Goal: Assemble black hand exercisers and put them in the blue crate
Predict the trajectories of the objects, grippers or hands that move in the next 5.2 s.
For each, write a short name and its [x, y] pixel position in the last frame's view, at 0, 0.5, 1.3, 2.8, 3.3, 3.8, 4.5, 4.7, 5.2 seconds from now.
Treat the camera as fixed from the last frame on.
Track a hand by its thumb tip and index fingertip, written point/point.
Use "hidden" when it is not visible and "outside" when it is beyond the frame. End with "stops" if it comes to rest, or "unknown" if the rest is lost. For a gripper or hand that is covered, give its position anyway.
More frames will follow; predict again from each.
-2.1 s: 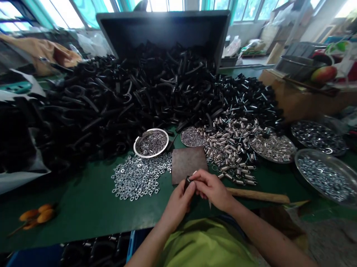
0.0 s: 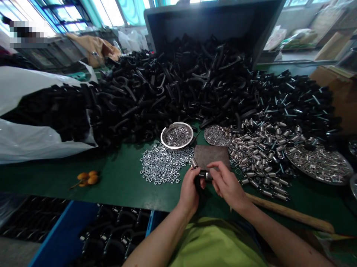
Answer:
black hand exerciser handle with spring: [198, 180] [197, 173] [207, 171] [208, 171] [198, 168] [201, 175] [204, 171] stops
wooden-handled hammer: [273, 208] [273, 208] [273, 208] [273, 208] [273, 208] [273, 208] [273, 208] [271, 206] [251, 183]
black-knobbed adjusting screw: [208, 175] [206, 172] [209, 174] [211, 173] [197, 157] [199, 163] [208, 173] stops
left hand: [198, 168]/[199, 175] [201, 168]/[199, 168] [215, 181]/[206, 163] [213, 180]/[210, 161] [195, 154]/[200, 156] [196, 159]/[203, 160] [211, 180]/[205, 162] stops
right hand: [212, 173]/[207, 170] [208, 169]/[205, 169] [179, 140]/[180, 141] [219, 136]/[217, 138] [217, 146]/[217, 146] [210, 163]/[210, 161] [236, 184]/[234, 180] [254, 202]/[251, 198] [230, 171]/[223, 165]

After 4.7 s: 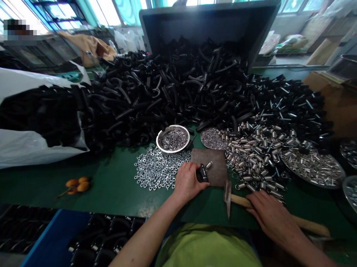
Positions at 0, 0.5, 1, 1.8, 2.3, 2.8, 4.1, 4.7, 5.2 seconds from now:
black hand exerciser handle with spring: [201, 175] [201, 175] [202, 174] [219, 185] [218, 179] [220, 182] [213, 185] [212, 191] [211, 187]
wooden-handled hammer: [268, 211] [248, 189] [272, 215] [263, 213] stops
black hooked exerciser handle: hidden hidden hidden hidden [111, 100] [100, 98] [195, 180] [198, 188] [195, 186]
black-knobbed adjusting screw: [205, 177] [204, 179] [205, 176] hidden hidden hidden [218, 187] [218, 181] [218, 177]
left hand: [207, 184]/[201, 168] [209, 185]/[200, 169] [209, 184]/[200, 169] [161, 143]/[162, 139] [119, 103]/[114, 98] [113, 98]/[106, 97] [213, 192]/[200, 161] [214, 201]/[203, 170] [184, 150]/[184, 146]
right hand: [250, 207]/[248, 203] [226, 177]/[219, 170] [245, 201]/[237, 186] [218, 168]/[215, 168] [216, 170]/[212, 169] [218, 167]/[216, 169] [215, 177]/[207, 178] [206, 179]/[206, 181] [195, 151]/[198, 153]

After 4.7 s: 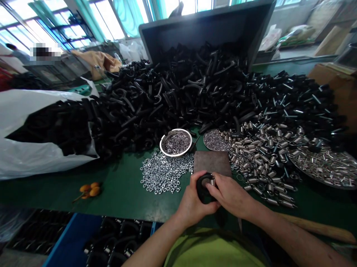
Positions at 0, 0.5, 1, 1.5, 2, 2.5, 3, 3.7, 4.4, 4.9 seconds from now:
black hand exerciser handle with spring: [215, 194] [215, 190] [215, 190] [215, 190] [215, 190] [215, 192] [216, 191] [216, 194] [208, 180] [201, 177]
wooden-handled hammer: [290, 221] [290, 221] [290, 221] [290, 221] [290, 221] [290, 221] [294, 211] [261, 208] [293, 233] [280, 217]
black hooked exerciser handle: [201, 191] [199, 189] [199, 189] [199, 189] [199, 189] [198, 191] [200, 188] [199, 183] [195, 179] [217, 182]
black-knobbed adjusting screw: [221, 184] [221, 179] [221, 179] [221, 179] [221, 179] [221, 179] [220, 179] [217, 173] [214, 168] [197, 168]
left hand: [217, 204]/[204, 173] [186, 153]/[186, 149] [176, 145]/[176, 145] [175, 142]/[175, 143] [192, 168]/[191, 171] [206, 177]/[204, 178] [208, 181]/[207, 180] [202, 188]/[200, 173] [201, 182]/[202, 173] [220, 189]/[218, 174]
right hand: [208, 182]/[208, 184] [197, 154]/[200, 156] [178, 143]/[178, 144] [179, 140]/[179, 141] [211, 162]/[206, 159] [210, 171]/[208, 169] [258, 208]/[254, 202] [231, 195]/[222, 187] [256, 213]/[248, 196] [247, 186]/[240, 182]

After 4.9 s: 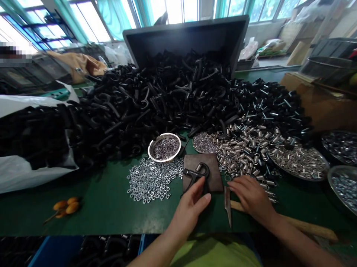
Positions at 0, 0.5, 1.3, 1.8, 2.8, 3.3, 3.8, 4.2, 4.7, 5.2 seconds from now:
wooden-handled hammer: [274, 217] [274, 217] [274, 217] [274, 217] [283, 219] [241, 189] [244, 185] [262, 195] [242, 209] [239, 193]
left hand: [208, 191]/[206, 177] [199, 145]/[197, 145] [202, 143]/[199, 143] [192, 166]/[188, 169] [205, 177]/[199, 174] [205, 176]/[199, 175] [205, 176]/[199, 175] [206, 177]/[200, 174] [194, 187]/[193, 184] [194, 187]/[194, 184]
right hand: [233, 186]/[227, 182] [208, 143]/[206, 145] [204, 157]/[204, 156] [200, 164]/[201, 164] [251, 211]/[250, 205] [221, 172]/[215, 165] [226, 172]/[220, 163] [244, 180]/[235, 169] [229, 191]/[218, 175] [224, 179]/[214, 162]

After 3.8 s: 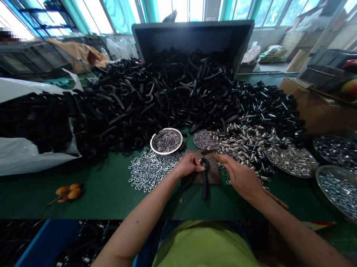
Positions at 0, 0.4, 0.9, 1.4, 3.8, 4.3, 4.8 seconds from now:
black hand exerciser handle with spring: [190, 178] [190, 179] [191, 176] [192, 175] [93, 200] stops
wooden-handled hammer: [241, 174] [256, 182] [239, 194] [237, 180] [247, 216] stops
black hooked exerciser handle: [205, 179] [206, 179] [206, 181] [206, 180] hidden [109, 197] [109, 197]
black-knobbed adjusting screw: hidden hidden [188, 166] [188, 165] [90, 192] stops
black exerciser handle: hidden hidden hidden hidden hidden [165, 94] [158, 96]
left hand: [204, 170]/[199, 168] [205, 170]/[199, 167] [193, 179]/[193, 176] [194, 179]/[194, 176] [173, 104]/[173, 102] [168, 102]/[169, 96] [162, 102]/[160, 92]
right hand: [225, 165]/[220, 157] [241, 172]/[233, 163] [227, 181]/[218, 167] [223, 171]/[215, 155] [225, 176]/[223, 174] [225, 178]/[223, 175] [225, 178]/[222, 170]

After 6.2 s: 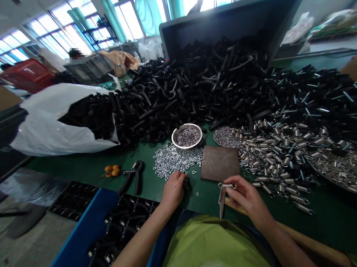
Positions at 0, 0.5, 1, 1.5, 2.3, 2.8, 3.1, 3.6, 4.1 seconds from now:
steel coil spring: [228, 185] [226, 186] [220, 186] [222, 181] [219, 175] [228, 174] [230, 175] [220, 171] [208, 165]
black exerciser handle: [185, 182] [195, 177] [202, 190] [215, 200] [212, 188] [220, 192] [216, 192] [211, 191] [209, 186]
left hand: [183, 181]/[188, 177] [192, 177]/[197, 173] [214, 192]/[214, 188] [230, 193]/[224, 189] [224, 191]/[220, 189] [218, 173]/[228, 191] unknown
right hand: [226, 187]/[225, 185] [223, 188]/[222, 186] [219, 190]/[219, 185] [228, 183]/[223, 180] [249, 176]/[248, 179] [225, 181]/[224, 181] [227, 184]/[220, 185] [271, 128]/[265, 123] [276, 130]/[273, 124]

